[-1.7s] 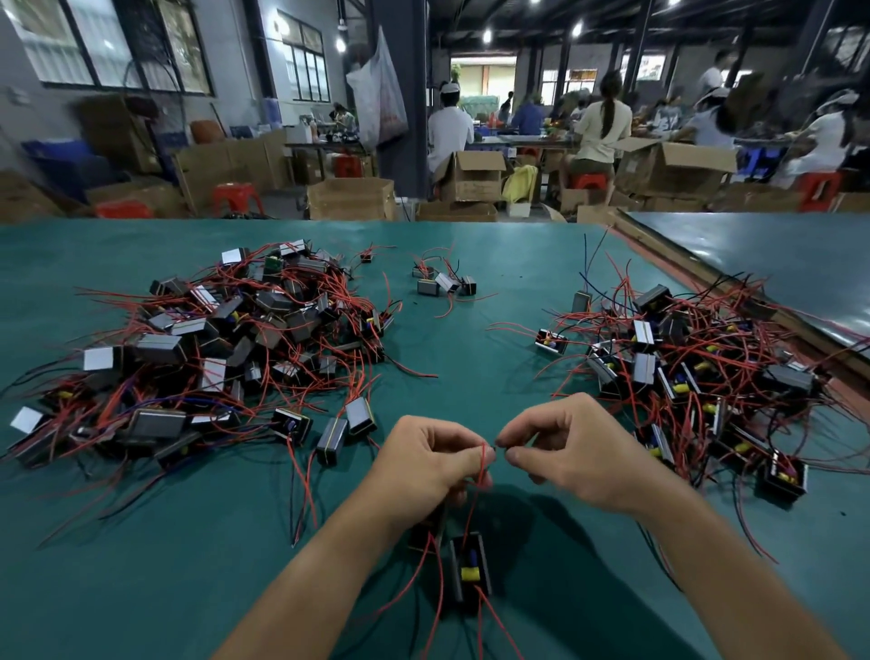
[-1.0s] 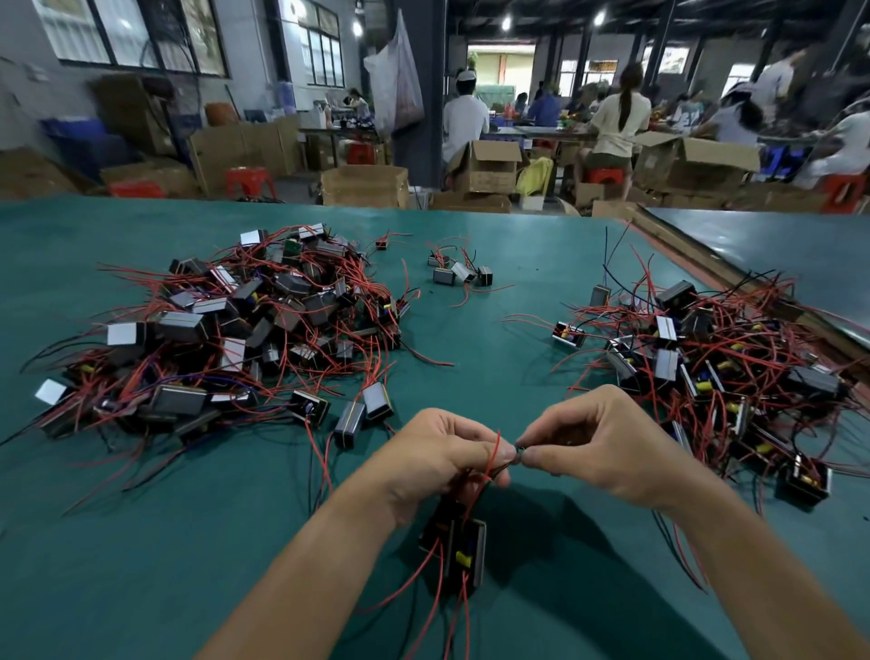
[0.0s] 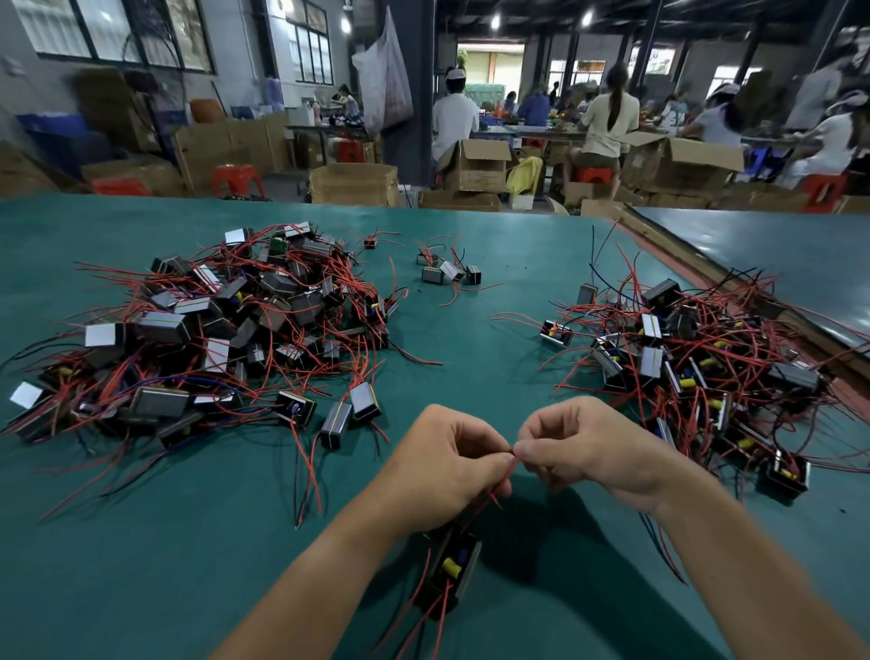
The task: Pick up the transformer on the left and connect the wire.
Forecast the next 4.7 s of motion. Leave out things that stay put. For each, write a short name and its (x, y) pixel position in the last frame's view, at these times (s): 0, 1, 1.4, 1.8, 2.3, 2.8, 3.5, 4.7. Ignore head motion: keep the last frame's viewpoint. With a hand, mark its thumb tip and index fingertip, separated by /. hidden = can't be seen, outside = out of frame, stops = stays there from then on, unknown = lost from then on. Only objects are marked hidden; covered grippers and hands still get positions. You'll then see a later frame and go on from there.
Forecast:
long black and grey transformer with red wires: (450, 569) (444, 558) (438, 557) (443, 566) (444, 551) (456, 528) (457, 552) (450, 572)
left hand: (511, 459)/(514, 476) (505, 457)/(504, 474) (505, 451)/(506, 469) (514, 472)/(522, 487) (502, 449)/(505, 466) (472, 426)/(476, 415) (479, 430)/(479, 443) (494, 453)/(485, 468)
right hand: (509, 455)/(524, 463) (507, 461)/(516, 465) (503, 458)/(507, 460) (520, 476)/(535, 474) (507, 423)/(517, 454) (510, 424)/(515, 431) (503, 433)/(509, 438) (493, 462)/(512, 471)

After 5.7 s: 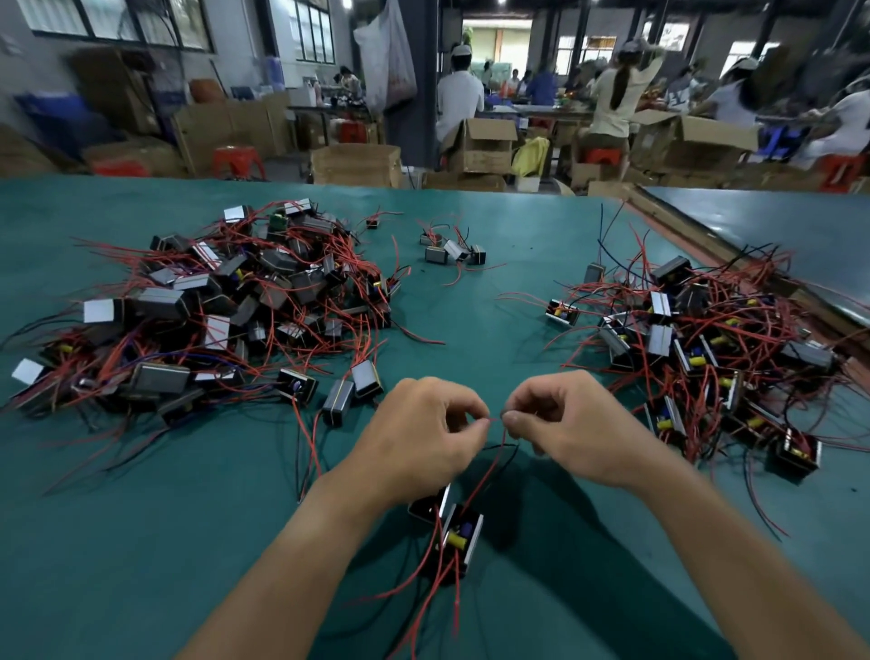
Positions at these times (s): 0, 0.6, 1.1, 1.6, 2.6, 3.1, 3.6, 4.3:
small black transformer with yellow core and wires: (430, 505) (435, 502) (436, 506) (436, 510) (433, 508) (431, 522) (438, 520) (444, 508)
long black and grey transformer with red wires: (457, 543) (459, 541) (463, 545) (460, 547) (454, 553) (446, 572) (448, 569) (462, 555)
left hand: (489, 417)/(486, 428) (496, 421)/(495, 427) (508, 426)/(495, 434) (509, 431)/(503, 445) (504, 437)/(507, 446) (507, 462)/(512, 471) (520, 459)/(518, 465) (506, 439)/(501, 449)
right hand: (501, 416)/(510, 429) (495, 411)/(502, 421) (499, 413)/(504, 417) (500, 413)/(506, 414) (503, 434)/(501, 422) (503, 466)/(516, 454) (511, 462)/(536, 459) (504, 429)/(498, 427)

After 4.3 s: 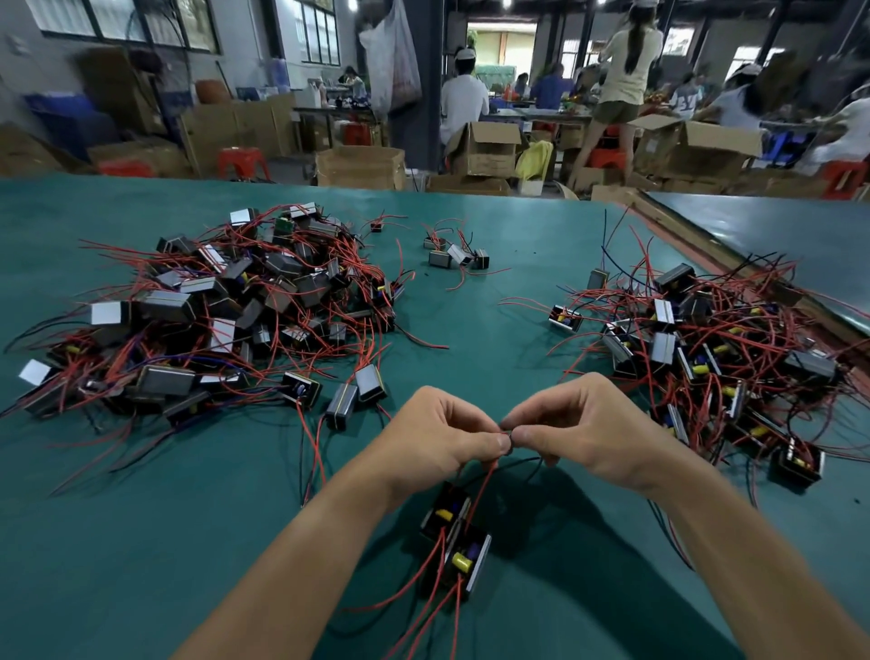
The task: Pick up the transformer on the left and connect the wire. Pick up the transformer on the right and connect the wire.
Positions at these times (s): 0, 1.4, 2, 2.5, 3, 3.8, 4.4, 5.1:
small black transformer with yellow core and wires: (446, 513) (444, 506) (446, 523) (447, 496) (447, 504) (493, 421) (490, 426) (652, 246)
long black and grey transformer with red wires: (464, 561) (464, 552) (460, 551) (467, 538) (468, 547) (497, 478) (600, 499) (707, 223)
left hand: (509, 445)/(503, 454) (502, 432)/(501, 450) (512, 433)/(510, 441) (497, 418)/(498, 432) (502, 430)/(500, 442) (486, 415)/(490, 398) (473, 419)/(477, 425) (436, 379)/(444, 376)
right hand: (507, 435)/(501, 433) (502, 433)/(515, 432) (515, 430)/(524, 441) (504, 419)/(499, 418) (505, 427)/(506, 435) (545, 382)/(550, 397) (541, 393)/(552, 412) (720, 304)/(703, 299)

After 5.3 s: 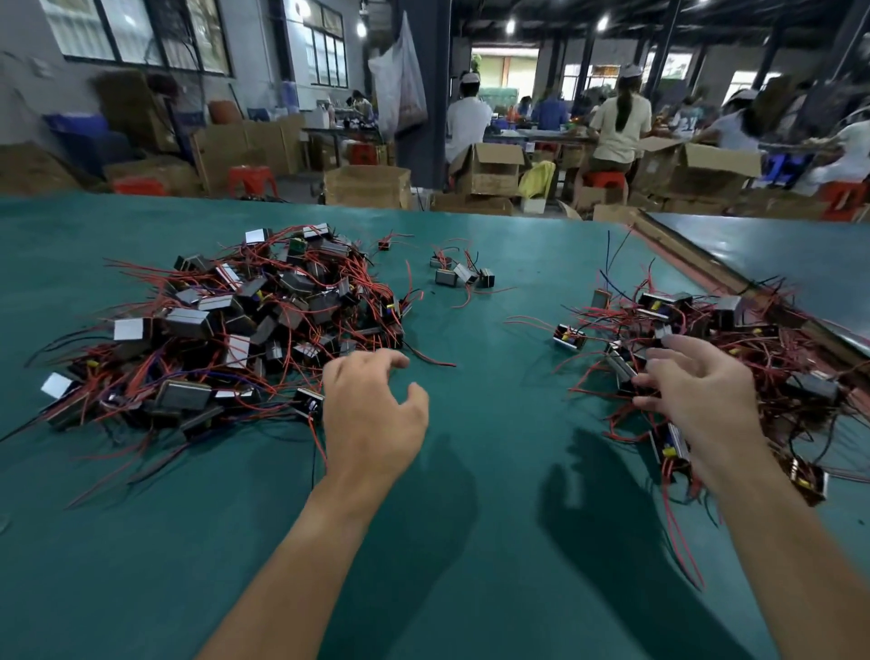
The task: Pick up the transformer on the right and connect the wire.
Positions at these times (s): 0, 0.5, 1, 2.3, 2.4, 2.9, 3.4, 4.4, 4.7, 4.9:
small black and grey transformer with blue part: (386, 399) (402, 399) (454, 410) (524, 462) (524, 462) (527, 463) (514, 458) (484, 421) stops
long black and grey transformer with red wires: (360, 417) (381, 407) (419, 428) (537, 502) (536, 501) (538, 502) (520, 516) (567, 515) stops
left hand: (410, 381)/(403, 358) (384, 413)/(379, 389) (419, 434)/(409, 390) (415, 402)/(368, 394) (410, 400)/(370, 383) (529, 499)/(528, 476) (518, 494)/(505, 476) (462, 415)/(478, 422) (472, 440)/(495, 430) (471, 411)/(486, 417)
right hand: (656, 362)/(662, 335) (552, 424)/(545, 430) (536, 438)/(533, 448) (556, 401)/(543, 428) (549, 404)/(542, 431) (533, 424)/(553, 467) (534, 525)/(529, 512) (517, 461)/(546, 474) (528, 453)/(538, 455) (521, 457)/(535, 456)

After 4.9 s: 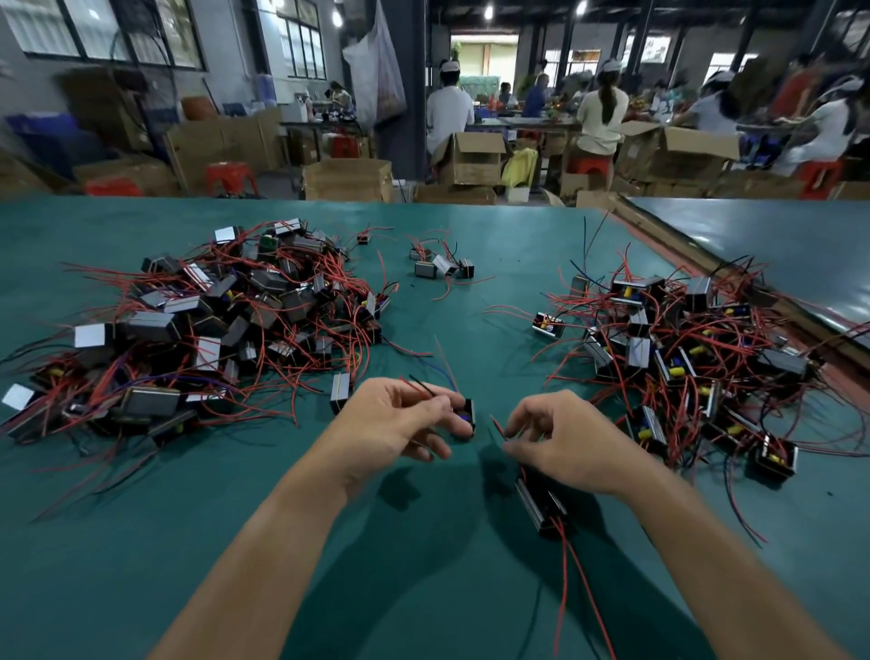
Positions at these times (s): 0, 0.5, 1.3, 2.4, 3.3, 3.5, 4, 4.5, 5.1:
small black and grey transformer with blue part: (462, 414) (458, 419) (449, 426) (450, 432) (459, 433) (461, 438) (461, 439) (464, 443) (455, 480)
long black and grey transformer with red wires: (541, 502) (531, 511) (543, 472) (543, 469) (542, 516) (545, 524) (538, 516) (536, 519) (534, 538)
left hand: (445, 404)/(460, 409) (439, 389)/(452, 395) (416, 376)/(421, 383) (424, 382)/(421, 382) (448, 391)/(449, 393) (443, 386)/(450, 401) (450, 394)/(453, 404) (462, 409)/(470, 420) (445, 385)/(456, 387)
right hand: (499, 447)/(512, 445) (558, 515)/(498, 489) (514, 438)/(562, 444) (515, 443)/(521, 415) (501, 441)/(492, 455) (499, 449)/(490, 458) (487, 429)/(491, 444) (500, 424)/(484, 427) (486, 436)/(483, 451)

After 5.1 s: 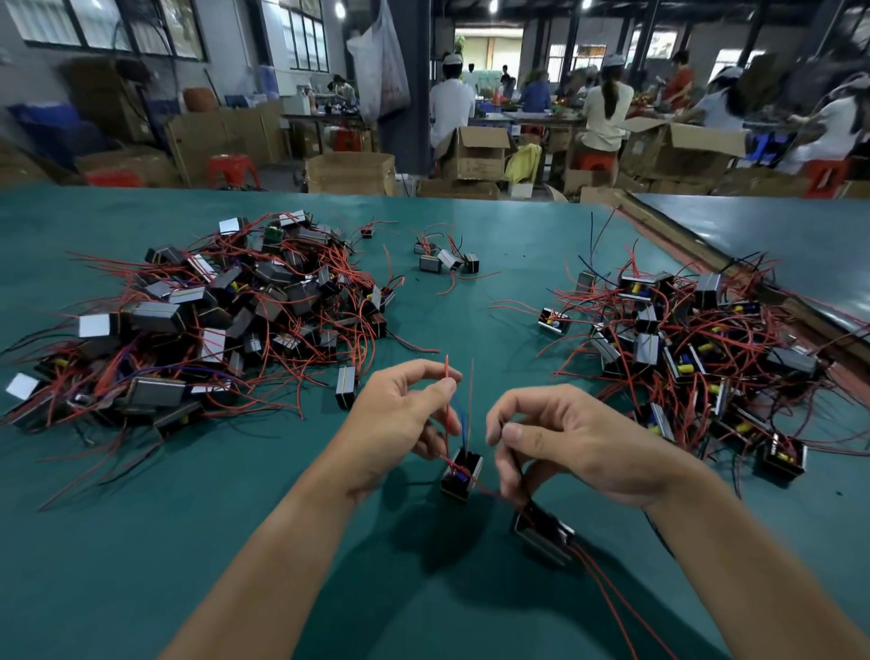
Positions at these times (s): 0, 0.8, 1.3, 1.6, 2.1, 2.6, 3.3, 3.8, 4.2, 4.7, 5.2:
small black and grey transformer with blue part: (461, 475) (472, 480) (472, 451) (447, 472) (441, 470) (445, 490) hidden hidden hidden hidden hidden
long black and grey transformer with red wires: (544, 533) (553, 528) (540, 527) (534, 523) (529, 505) stops
left hand: (453, 379)/(463, 381) (472, 426)/(475, 417) (472, 412)/(491, 419) (484, 419)/(479, 429) (499, 420)/(475, 405) (499, 433)/(475, 397) (504, 426)/(503, 404) (504, 404)/(496, 374) (482, 404)/(505, 364) (495, 411)/(499, 401) (492, 414)/(500, 416)
right hand: (495, 430)/(492, 446) (499, 418)/(502, 433) (497, 426)/(482, 427) (495, 425)/(478, 424) (498, 408)/(488, 404) (498, 399)/(492, 397) (491, 409)/(484, 406) (488, 406)/(499, 401) (499, 397)/(501, 378) (495, 401)/(495, 406) (503, 398)/(508, 418)

